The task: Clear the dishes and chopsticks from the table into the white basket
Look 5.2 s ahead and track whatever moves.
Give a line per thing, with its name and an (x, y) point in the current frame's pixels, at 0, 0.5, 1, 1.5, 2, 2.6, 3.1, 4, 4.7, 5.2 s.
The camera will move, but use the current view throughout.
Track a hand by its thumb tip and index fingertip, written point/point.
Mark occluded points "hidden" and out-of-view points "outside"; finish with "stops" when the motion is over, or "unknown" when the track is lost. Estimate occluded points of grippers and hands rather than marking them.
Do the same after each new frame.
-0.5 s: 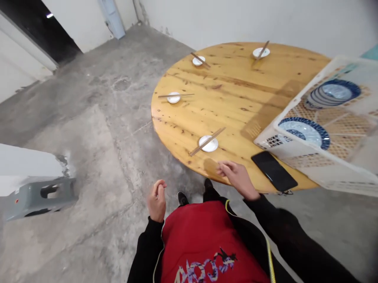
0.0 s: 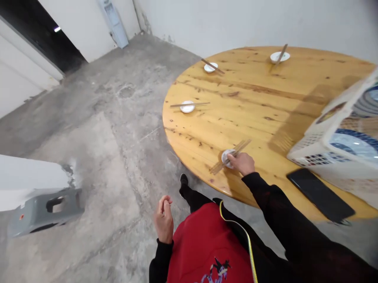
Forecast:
wooden chopsticks: (231, 156) (213, 148) (194, 139) (186, 120) (171, 104) (178, 92) (181, 84) (199, 53) (223, 48) (238, 43)
wooden chopsticks: (190, 105) (190, 105) (191, 103) (187, 104) (166, 98) hidden hidden hidden hidden hidden
wooden chopsticks: (213, 66) (213, 66) (213, 66) (213, 66) (213, 66) (213, 66) (213, 66) (201, 56) hidden hidden
left hand: (166, 199)/(169, 197) (166, 141)/(169, 142) (172, 109)/(172, 104) (169, 109)/(169, 112) (152, 102)/(150, 106) (163, 87)/(161, 91) (189, 59)/(192, 59) (189, 49)/(186, 51) (214, 32)/(214, 41) (242, 24)/(236, 34)

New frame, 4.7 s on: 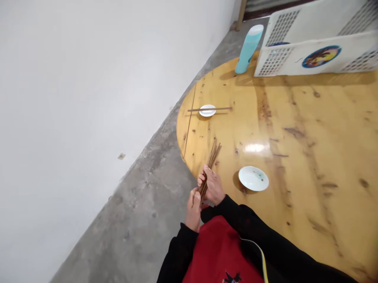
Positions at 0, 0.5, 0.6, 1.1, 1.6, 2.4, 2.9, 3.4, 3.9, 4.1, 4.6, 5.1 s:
wooden chopsticks: (209, 171) (215, 143) (224, 137) (212, 140) (218, 129) (233, 140) (231, 161) (242, 190) outside outside outside hidden
wooden chopsticks: (210, 109) (210, 109) (210, 109) (214, 108) (220, 128) hidden hidden hidden hidden hidden hidden hidden
small white dish: (207, 111) (207, 111) (207, 111) (207, 111) (207, 111) (207, 111) (210, 107) (229, 132) (261, 171) (259, 170) (254, 170) (250, 170)
small white dish: (253, 178) (253, 178) (253, 178) (253, 178) (253, 178) (253, 178) (253, 178) (253, 178) (253, 178) (253, 178) (252, 173) (248, 173)
left hand: (197, 192)/(201, 189) (187, 150)/(201, 155) (195, 138)/(204, 144) (196, 111)/(195, 111) (201, 136)/(200, 139) (207, 148)/(207, 149) (211, 108)/(210, 111) unknown
right hand: (204, 163)/(205, 175) (201, 135)/(203, 149) (213, 131)/(213, 145) (209, 131)/(207, 143) (218, 115)/(213, 125) (219, 123)/(219, 138) (225, 147)/(221, 162) (241, 173)/(231, 185) outside outside outside outside

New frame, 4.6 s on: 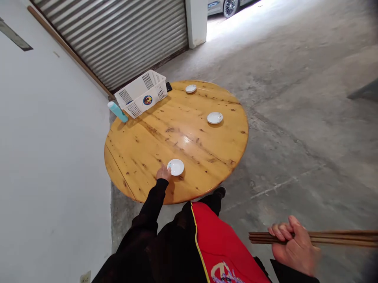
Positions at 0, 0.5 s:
wooden chopsticks: (313, 237) (341, 164)
right hand: (284, 213)/(291, 234) (304, 159)/(318, 176)

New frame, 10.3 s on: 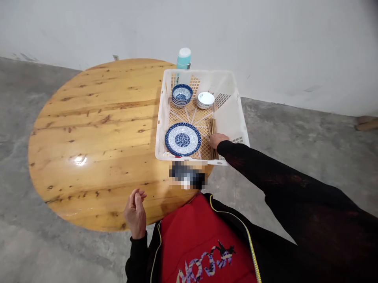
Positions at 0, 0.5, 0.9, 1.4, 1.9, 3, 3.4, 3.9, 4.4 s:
left hand: (138, 193)/(140, 189) (140, 194)/(142, 190) (140, 195)/(142, 192) (141, 196)/(142, 192) (144, 192)/(146, 190) (137, 195)/(139, 192) (140, 191)/(142, 189) (160, 200)/(162, 196) (148, 209)/(151, 204)

